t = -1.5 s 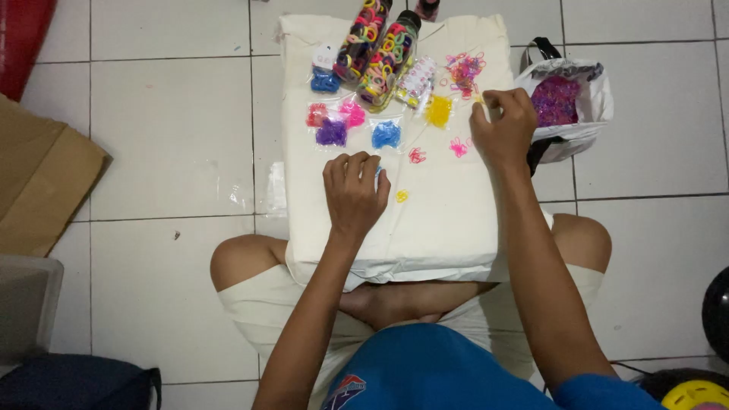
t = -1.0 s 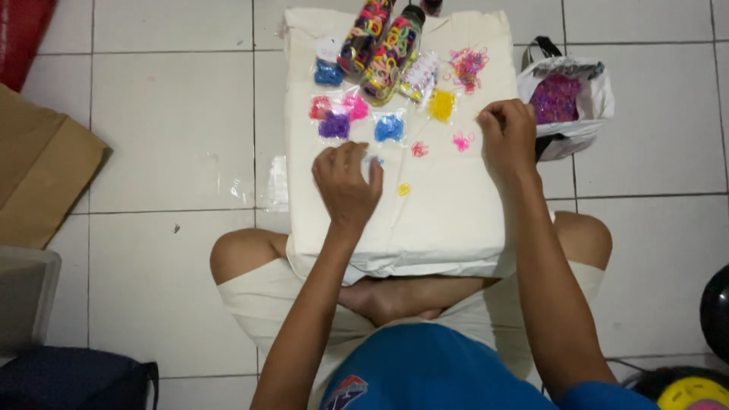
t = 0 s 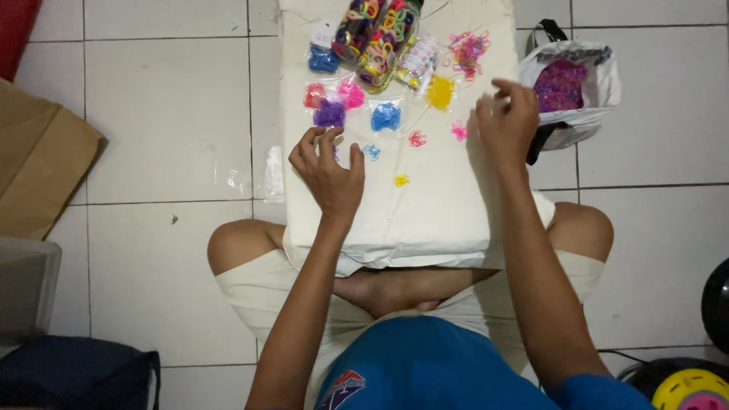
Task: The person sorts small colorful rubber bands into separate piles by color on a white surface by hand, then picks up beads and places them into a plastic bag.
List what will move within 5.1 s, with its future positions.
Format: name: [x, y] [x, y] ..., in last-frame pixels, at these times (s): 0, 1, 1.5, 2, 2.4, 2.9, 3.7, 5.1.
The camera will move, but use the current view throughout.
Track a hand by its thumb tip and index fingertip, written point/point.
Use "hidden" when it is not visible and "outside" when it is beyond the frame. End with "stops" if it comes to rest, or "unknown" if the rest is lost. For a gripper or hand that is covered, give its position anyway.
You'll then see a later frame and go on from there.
right hand: [482, 103]/[493, 85] [442, 133]/[440, 135] [465, 121]/[458, 121] [464, 88]/[473, 76] [475, 83]/[478, 82] [470, 89]/[477, 81] [477, 91]/[478, 88] [478, 96]/[478, 89]

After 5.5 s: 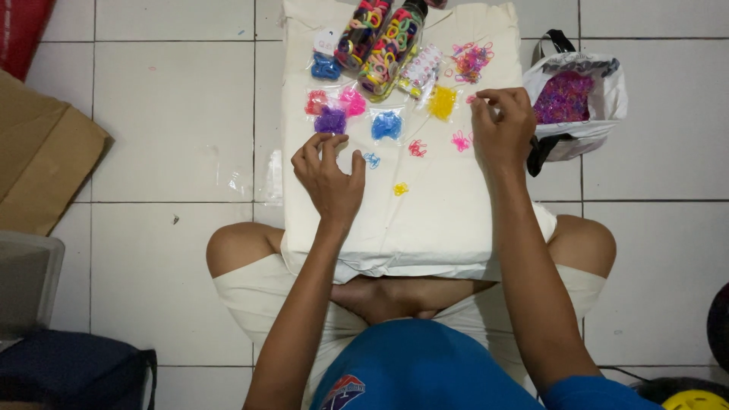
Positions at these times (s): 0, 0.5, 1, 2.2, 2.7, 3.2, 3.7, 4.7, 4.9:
red rubber band: hidden hidden [468, 101] [471, 99] [476, 98] [475, 102] [476, 103] [448, 117] [455, 114]
left hand: [357, 153]/[348, 141] [357, 153]/[348, 141] [357, 154]/[348, 141] [357, 153]/[348, 140] [358, 153]/[349, 141] [358, 153]/[348, 137] [358, 153]/[348, 137] [386, 161]/[378, 143] [384, 159]/[378, 142]
right hand: [477, 104]/[477, 98] [473, 106]/[472, 101] [461, 117]/[459, 123] [481, 100]/[483, 100] [482, 98]/[484, 97] [480, 106]/[487, 99] [482, 102]/[483, 101] [449, 118]/[450, 116] [459, 118]/[462, 116]

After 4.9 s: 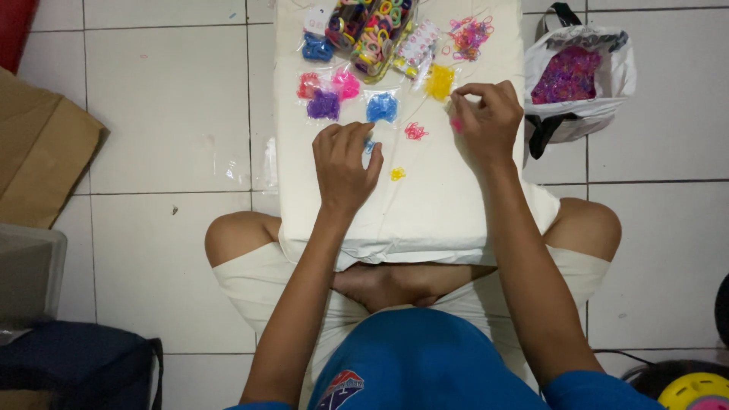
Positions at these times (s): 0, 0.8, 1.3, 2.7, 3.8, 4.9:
red rubber band: [452, 95] [487, 88] [428, 130] [416, 130] hidden hidden
right hand: [457, 98]/[460, 96] [489, 92]/[486, 89] [434, 132]/[433, 127] [419, 130]/[425, 129] [475, 117]/[477, 122] [441, 125]/[442, 127]

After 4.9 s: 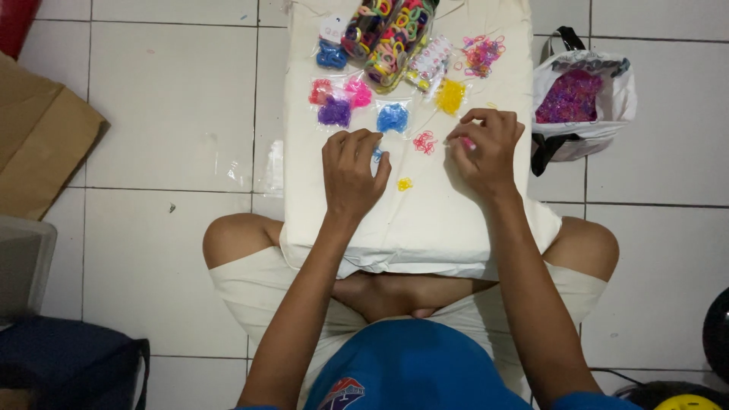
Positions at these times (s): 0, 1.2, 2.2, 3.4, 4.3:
red rubber band: hidden hidden [481, 72] [419, 143] hidden
left hand: [386, 152]/[381, 137] [326, 150]/[308, 129] [385, 156]/[381, 141] [389, 154]/[388, 154] [371, 145]/[371, 135]
right hand: [451, 137]/[451, 139] [420, 156]/[425, 132] [492, 81]/[491, 80] [419, 141]/[426, 137] [448, 117]/[450, 111]

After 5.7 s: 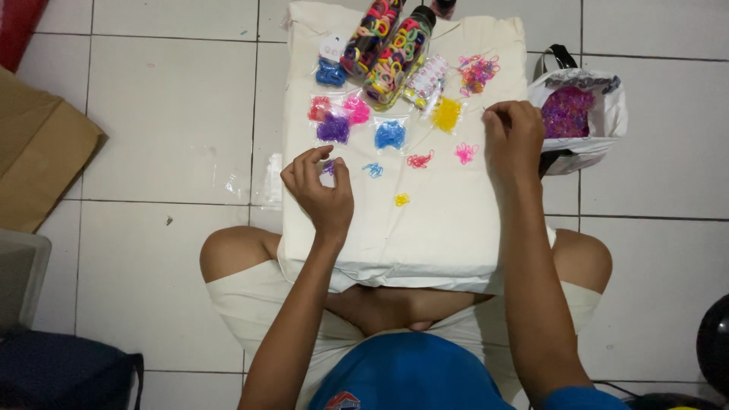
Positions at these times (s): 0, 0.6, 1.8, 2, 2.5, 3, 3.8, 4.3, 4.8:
yellow rubber band: [493, 125] [493, 125] [493, 125] [493, 125] [459, 155] [427, 183] hidden hidden hidden
purple rubber band: [484, 110] [392, 182] [331, 170] hidden hidden hidden hidden hidden hidden
purple rubber band: hidden hidden hidden hidden hidden hidden [467, 85] [473, 97] [404, 160]
left hand: [338, 159]/[334, 150] [385, 177]/[388, 170] [333, 175]/[329, 164] [336, 176]/[325, 159] [337, 176]/[328, 160] [338, 173]/[328, 157] [338, 174]/[329, 157] [339, 171]/[330, 155] [348, 173]/[333, 151]
right hand: [484, 117]/[487, 118] [401, 184]/[401, 181] [443, 161]/[439, 157] [495, 139]/[501, 128] [454, 153]/[460, 156] [434, 183]/[428, 182] [470, 96]/[464, 90] [477, 106]/[476, 92] [404, 162]/[409, 153]

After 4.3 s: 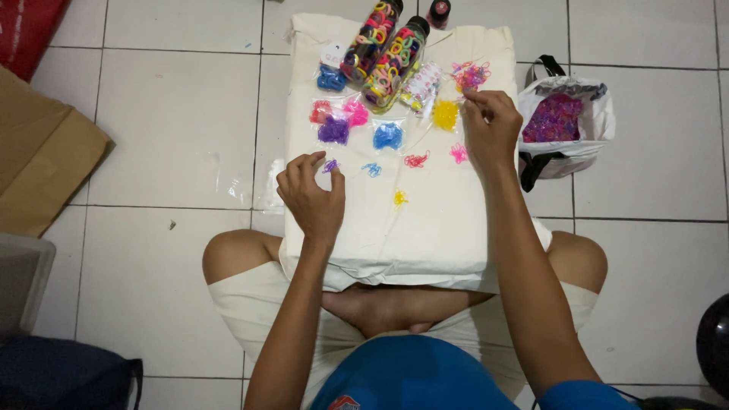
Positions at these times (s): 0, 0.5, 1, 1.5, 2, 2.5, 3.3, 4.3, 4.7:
purple rubber band: [461, 99] [397, 160] [383, 177] [330, 168] hidden hidden hidden hidden hidden
pink rubber band: hidden hidden hidden hidden hidden [457, 94] [463, 151] hidden hidden
left hand: [335, 172]/[326, 155] [344, 173]/[329, 151] [380, 183]/[378, 176] [326, 169]/[328, 166] [333, 174]/[326, 164] stops
right hand: [465, 107]/[464, 93] [398, 162]/[402, 152] [389, 175]/[390, 169] [408, 157]/[417, 144] [473, 128]/[477, 115] [459, 105]/[458, 103] [471, 154]/[466, 154] [491, 71]/[484, 66] [497, 70]/[489, 71]

